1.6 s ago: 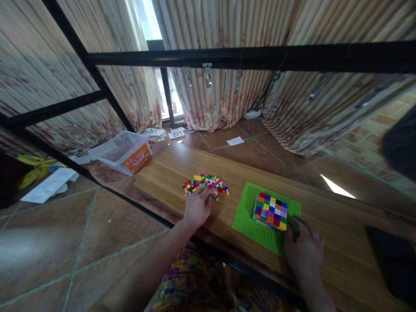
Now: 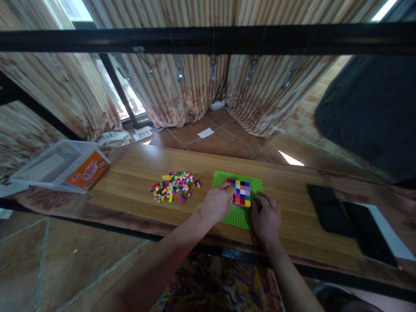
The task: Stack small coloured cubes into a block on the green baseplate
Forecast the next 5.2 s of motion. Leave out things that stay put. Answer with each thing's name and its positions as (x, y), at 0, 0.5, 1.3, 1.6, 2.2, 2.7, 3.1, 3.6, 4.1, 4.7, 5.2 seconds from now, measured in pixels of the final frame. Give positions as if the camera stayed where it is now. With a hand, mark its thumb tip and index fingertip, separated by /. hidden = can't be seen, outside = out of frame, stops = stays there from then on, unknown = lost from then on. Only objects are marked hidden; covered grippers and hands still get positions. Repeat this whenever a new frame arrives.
small pink cube: hidden hidden hidden hidden hidden hidden (188, 181) (204, 192) (234, 196) stops
left hand: (232, 194)/(234, 199) (232, 196)/(236, 195) (230, 192)/(236, 182) (231, 191)/(235, 182) (231, 191)/(234, 183) (183, 195)/(187, 193) (189, 187)/(188, 186) (203, 191)/(204, 192) (233, 197)/(233, 198) (232, 197)/(232, 202) (232, 201)/(233, 204)

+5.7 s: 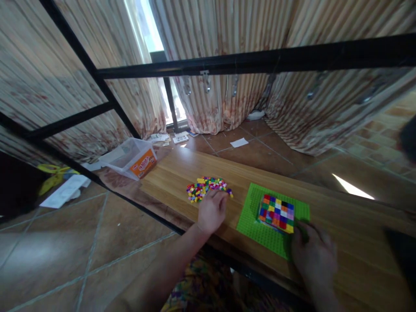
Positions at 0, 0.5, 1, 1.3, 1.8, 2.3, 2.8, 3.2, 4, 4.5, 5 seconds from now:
left hand: (224, 199)/(229, 198) (193, 188)/(193, 188) (200, 192)/(204, 189) (193, 187)/(199, 187) (203, 194)/(205, 188) (201, 193)/(203, 189) (203, 191)/(205, 188) (243, 253)/(240, 250) (219, 231)/(218, 230) (205, 213)/(211, 209) (202, 212)/(201, 211)
right hand: (296, 230)/(297, 224) (296, 230)/(298, 225) (296, 230)/(298, 225) (297, 230)/(298, 225) (297, 230)/(299, 225) (297, 230)/(299, 225) (305, 230)/(305, 225) (244, 246)/(240, 239) (228, 230)/(226, 230) (223, 207)/(221, 203) (211, 189)/(211, 190)

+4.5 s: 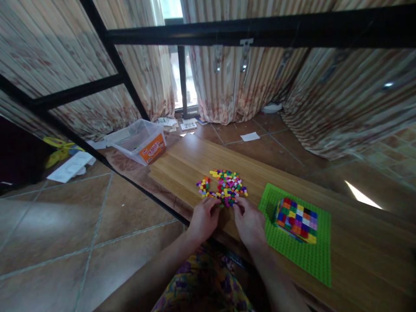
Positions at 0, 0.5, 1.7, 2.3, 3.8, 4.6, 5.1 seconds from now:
small red cube: hidden hidden hidden (220, 188) (217, 208) (287, 217) (287, 219)
left hand: (218, 208)/(224, 205) (213, 207)/(213, 206) (214, 203)/(216, 202) (218, 189)/(223, 188) (222, 210)/(220, 208) (284, 215)/(288, 217) (288, 219)/(290, 219)
right hand: (236, 205)/(234, 200) (224, 184)/(224, 185) (226, 203)/(224, 205) (236, 205)/(235, 203) (230, 193)/(226, 190) (341, 264)/(336, 259) (358, 274)/(351, 269)

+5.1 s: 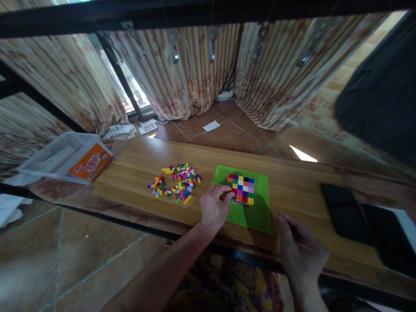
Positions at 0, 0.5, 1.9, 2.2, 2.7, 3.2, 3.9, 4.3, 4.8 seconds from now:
small green cube: hidden hidden hidden hidden hidden (180, 198) (227, 187) (231, 187) (232, 185)
left hand: (232, 194)/(233, 193) (230, 194)/(235, 194) (177, 208)/(179, 203) (177, 204)/(180, 204) (179, 203)/(184, 200) (177, 199)/(182, 198) (226, 189)/(229, 188) (229, 187)/(231, 189) (230, 185)/(230, 187)
right hand: (280, 219)/(279, 217) (276, 209)/(275, 207) (281, 225)/(283, 218) (282, 224)/(283, 218) (280, 223)/(280, 218) stops

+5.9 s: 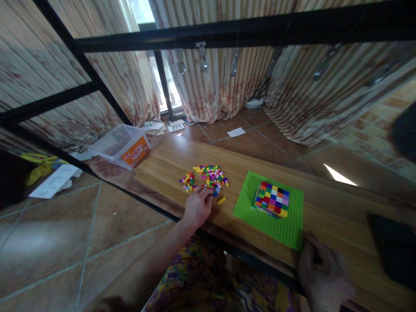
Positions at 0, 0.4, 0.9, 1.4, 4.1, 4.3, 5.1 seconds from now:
small blue cube: hidden hidden (211, 187) (239, 196) hidden hidden hidden
small dark cube: hidden hidden hidden hidden hidden (193, 179) (229, 211)
left hand: (211, 196)/(215, 195) (216, 195)/(217, 193) (212, 187)/(214, 192) (239, 195)/(239, 198) (189, 187)/(194, 181) (190, 184)/(196, 182) (227, 215)/(230, 214)
right hand: (310, 244)/(310, 238) (310, 244)/(311, 239) (309, 244)/(310, 239) (309, 242)/(309, 238) (308, 249)/(306, 237) (309, 248)/(306, 237) (300, 241)/(300, 236)

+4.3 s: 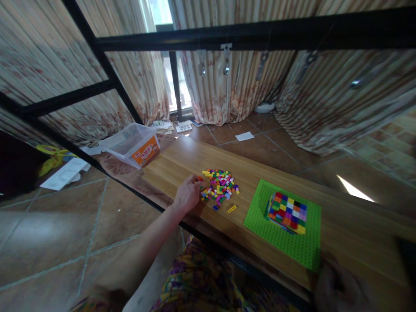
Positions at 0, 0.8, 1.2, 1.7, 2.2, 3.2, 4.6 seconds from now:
small dark cube: (202, 183) (241, 222) (247, 248) (216, 213) hidden hidden hidden
left hand: (198, 188)/(205, 187) (240, 226)/(241, 225) (250, 253)/(248, 257) (216, 213)/(216, 216) (208, 188)/(212, 188) (214, 196)/(215, 191) (223, 189)/(223, 192)
right hand: (327, 271)/(323, 257) (321, 263)/(318, 257) (249, 252)/(246, 246) (231, 211)/(230, 209) (220, 194)/(219, 192) (220, 194)/(219, 192) (257, 214)/(256, 207)

